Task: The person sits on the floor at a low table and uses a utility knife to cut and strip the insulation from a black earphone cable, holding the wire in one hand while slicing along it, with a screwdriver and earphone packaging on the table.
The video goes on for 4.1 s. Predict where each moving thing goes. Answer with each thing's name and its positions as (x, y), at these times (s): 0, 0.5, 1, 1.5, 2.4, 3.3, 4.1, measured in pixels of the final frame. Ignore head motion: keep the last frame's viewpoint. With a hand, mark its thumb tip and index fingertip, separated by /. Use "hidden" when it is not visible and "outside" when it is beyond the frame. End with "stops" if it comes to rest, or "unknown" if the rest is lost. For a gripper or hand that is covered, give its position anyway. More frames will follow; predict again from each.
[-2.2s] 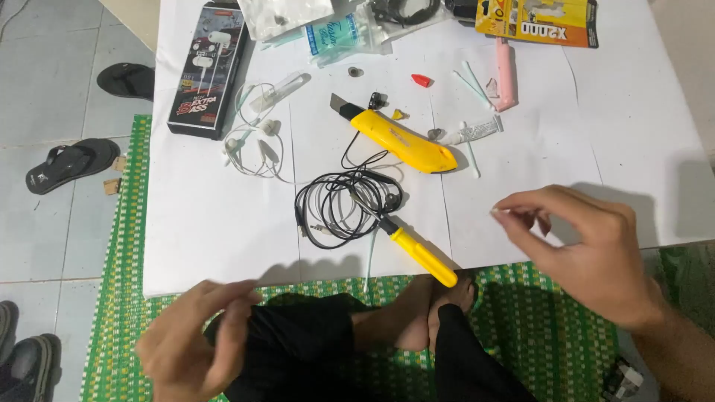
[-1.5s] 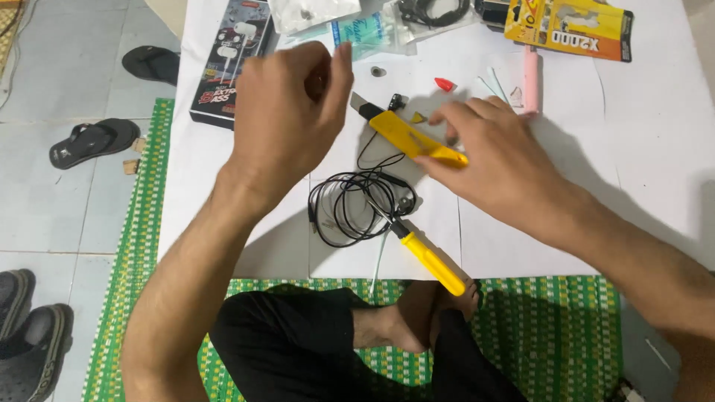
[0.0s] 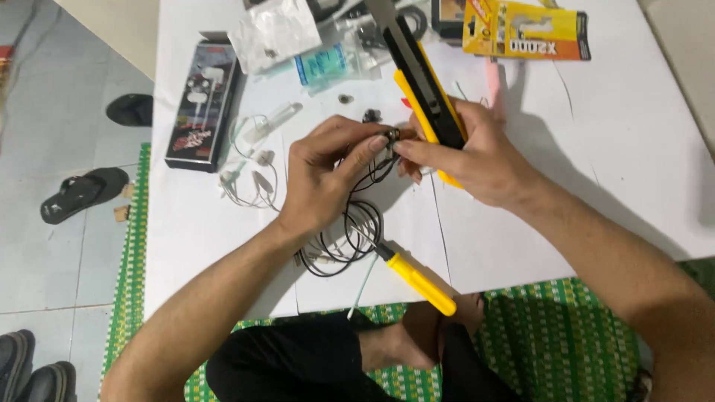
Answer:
yellow and black utility knife: (425, 92) (406, 108) (428, 169) (427, 172) (424, 170) (415, 166) (413, 166)
left hand: (381, 147)/(388, 132) (382, 158)/(383, 175) (365, 136)/(378, 145) (365, 134)/(375, 134) (365, 135)/(376, 136) (361, 124)/(368, 130) (359, 121)/(361, 125)
right hand: (407, 155)/(406, 137) (406, 177)/(409, 156) (430, 195)/(451, 191) (434, 200)/(442, 203) (431, 200)/(438, 199) (417, 197)/(429, 198) (415, 197)/(428, 204)

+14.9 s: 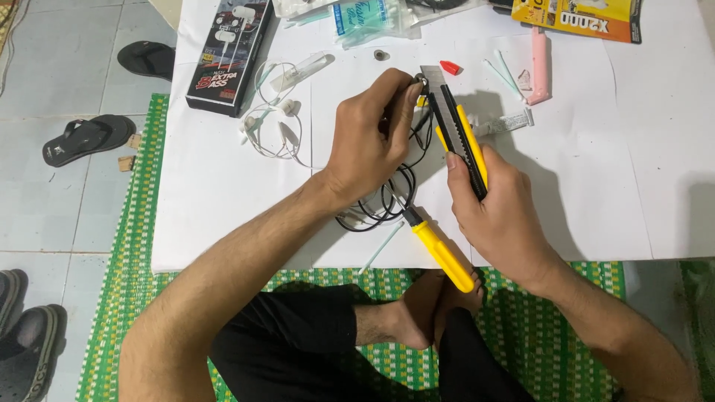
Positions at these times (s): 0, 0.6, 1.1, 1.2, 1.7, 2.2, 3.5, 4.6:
yellow and black utility knife: (456, 133) (452, 136) (450, 134) (449, 136) (446, 136) (446, 139) (447, 133) (429, 105)
black wired earphones: (394, 182) (387, 183) (383, 185) (380, 187) (379, 189) (380, 192) (373, 188) (373, 160)
left hand: (421, 94)/(417, 95) (415, 93)/(422, 114) (408, 91)/(412, 122) (407, 93)/(411, 123) (402, 98)/(408, 125) (402, 103)/(408, 125) (392, 87)/(407, 108) (371, 49)/(390, 82)
right hand: (450, 166)/(459, 185) (449, 166)/(457, 183) (448, 165)/(457, 175) (448, 164)/(458, 176) (444, 165)/(457, 179) (447, 166)/(453, 190) (443, 159)/(448, 170) (428, 128)/(441, 153)

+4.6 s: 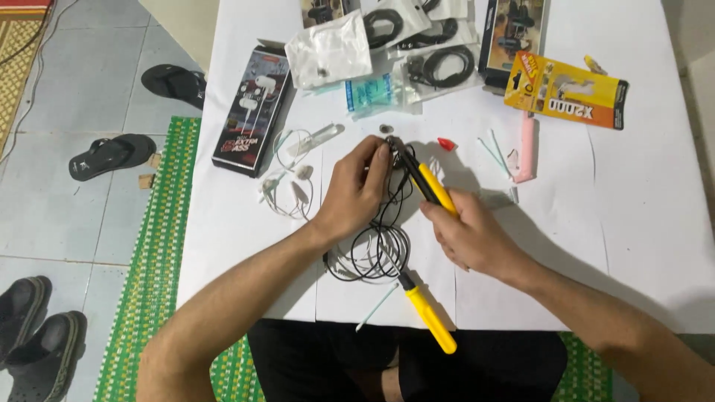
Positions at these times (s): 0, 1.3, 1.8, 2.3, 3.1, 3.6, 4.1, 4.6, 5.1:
right hand: (428, 205)/(437, 229) (430, 209)/(440, 238) (432, 210)/(444, 242) stops

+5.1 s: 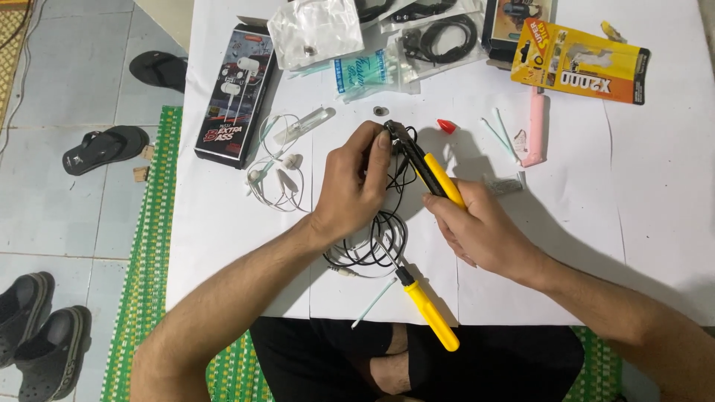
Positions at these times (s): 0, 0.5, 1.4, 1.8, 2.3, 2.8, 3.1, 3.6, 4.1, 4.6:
yellow and black utility knife: (436, 179) (435, 176) (437, 181) (436, 179) (455, 164) (458, 159) (463, 155) (460, 151) (458, 155) (455, 149)
left hand: (380, 137)/(399, 149) (382, 137)/(398, 151) (383, 145)/(403, 156) (381, 140)/(402, 159) (379, 148)/(403, 163) (399, 178)/(418, 167) (395, 177)/(416, 166) (404, 189)/(409, 162) (394, 185)/(405, 168) (390, 180)/(403, 168)
right hand: (431, 198)/(448, 234) (431, 197)/(448, 233) (431, 201)/(452, 238) (430, 200)/(454, 236) (441, 179)/(455, 223) (432, 191)/(423, 184) (436, 191)/(429, 181) (435, 192)/(427, 180) (429, 198)/(427, 181) (429, 195)/(423, 179)

